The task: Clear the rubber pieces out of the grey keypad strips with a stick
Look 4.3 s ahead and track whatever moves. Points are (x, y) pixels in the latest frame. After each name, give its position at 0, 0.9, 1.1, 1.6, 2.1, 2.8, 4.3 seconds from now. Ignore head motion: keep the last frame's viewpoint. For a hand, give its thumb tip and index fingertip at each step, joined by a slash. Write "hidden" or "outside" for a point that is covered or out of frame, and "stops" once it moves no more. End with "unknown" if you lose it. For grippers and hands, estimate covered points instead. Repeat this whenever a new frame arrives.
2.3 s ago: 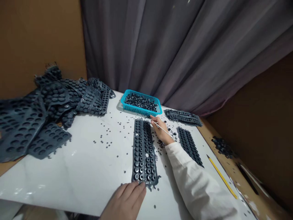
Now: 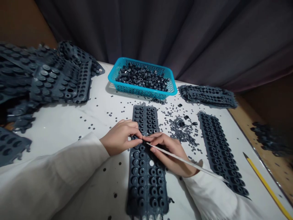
white stick tool: (188, 162) (192, 156) (188, 150) (189, 150) (188, 151) (186, 151) outside
left hand: (142, 140)/(142, 141) (141, 139)/(143, 135) (137, 134)/(142, 133) (137, 134)/(141, 127) (134, 132)/(139, 129) (134, 130)/(139, 128) outside
right hand: (152, 148)/(151, 148) (160, 139)/(159, 139) (158, 136)/(157, 135) (157, 134)/(157, 135) (157, 134)/(158, 135) (155, 137)/(156, 137) outside

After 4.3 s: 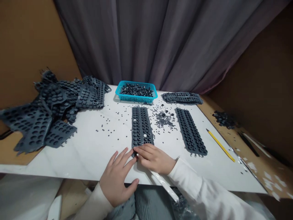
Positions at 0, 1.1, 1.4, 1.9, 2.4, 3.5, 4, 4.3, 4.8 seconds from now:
white stick tool: (160, 180) (162, 184) (160, 176) (159, 165) (156, 173) (156, 152) (154, 151) (156, 148) (152, 148)
right hand: (140, 161)/(141, 161) (141, 163)/(142, 163) (144, 154)/(142, 154) (141, 155)/(140, 153) (141, 152)/(140, 151) (140, 144)/(139, 144) (141, 137)/(138, 136) (140, 139)/(139, 139) (140, 135)/(138, 135)

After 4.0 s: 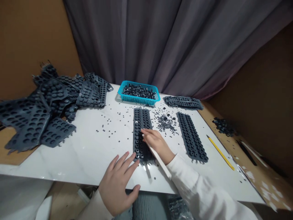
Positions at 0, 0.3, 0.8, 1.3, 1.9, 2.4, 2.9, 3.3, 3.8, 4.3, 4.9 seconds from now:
white stick tool: (157, 156) (160, 153) (155, 152) (156, 147) (156, 141) (153, 140) (153, 139) (155, 131) (151, 135) (150, 133) (154, 133)
right hand: (144, 140)/(141, 139) (143, 143)/(142, 142) (143, 138)/(141, 138) (140, 140)/(140, 140) (142, 134)/(141, 133) (141, 129)/(141, 129) (139, 132)/(139, 131) (142, 124)/(142, 124) (139, 129)/(139, 128) (140, 125)/(138, 123) (141, 128)/(140, 129)

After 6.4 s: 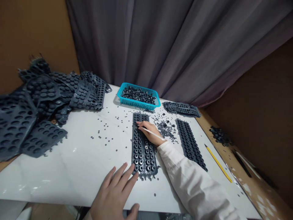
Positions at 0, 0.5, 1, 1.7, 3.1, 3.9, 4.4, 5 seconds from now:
white stick tool: (152, 133) (156, 126) (151, 131) (152, 124) (149, 124) (150, 122) (150, 120) (157, 119)
left hand: (130, 195)/(139, 174) (129, 195)/(139, 174) (129, 196)/(139, 174) (130, 195)/(138, 174) (136, 197)/(138, 173) (132, 186)/(138, 174) (131, 185)/(138, 174) (133, 188)/(138, 174)
right hand: (140, 128)/(139, 129) (141, 123)/(141, 123) (139, 124)/(137, 124) (139, 121)/(138, 122) (138, 120)/(138, 120) (140, 114)/(139, 115) (138, 117)/(138, 117) (148, 113)/(147, 113)

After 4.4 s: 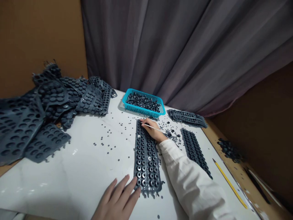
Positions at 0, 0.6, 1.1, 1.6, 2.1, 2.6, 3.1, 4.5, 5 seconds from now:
white stick tool: (154, 128) (162, 128) (176, 172) (172, 188) (178, 186) (179, 184) (179, 186) (192, 132) (184, 133)
grey keypad strip: (147, 155) (147, 155) (147, 155) (149, 154) (168, 119) (168, 108) (171, 99) (159, 123) (155, 125)
left hand: (132, 202)/(140, 189) (134, 206)/(140, 189) (136, 210)/(142, 191) (148, 174)/(150, 176) (187, 107)/(178, 107) (212, 72)/(195, 75) (215, 61)/(196, 62) (139, 109)/(136, 108) unknown
right hand: (142, 125)/(142, 125) (153, 122)/(152, 121) (169, 154)/(163, 153) (180, 169)/(175, 172) (183, 170)/(177, 173) (183, 171)/(178, 174) (184, 171)/(178, 173) (187, 126)/(191, 132) (185, 128)/(186, 125)

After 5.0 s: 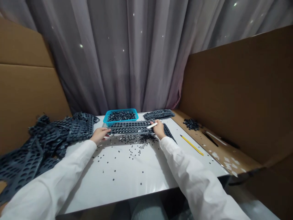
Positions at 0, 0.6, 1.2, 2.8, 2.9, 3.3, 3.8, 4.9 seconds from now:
white stick tool: (152, 125) (172, 107) (172, 100) (183, 152) (184, 154) (163, 155) (164, 153) (144, 162)
grey keypad strip: (130, 128) (156, 117) (169, 108) (163, 136) stops
grey keypad strip: (52, 166) (52, 166) (52, 166) (52, 166) (52, 166) (45, 164) (50, 131) (128, 150)
right hand: (150, 122)/(151, 120) (170, 104)/(174, 105) (168, 97)/(171, 95) (173, 145)/(181, 147) (171, 144)/(178, 147) (154, 152)/(161, 155) (155, 154)/(163, 156) (138, 158)/(145, 157)

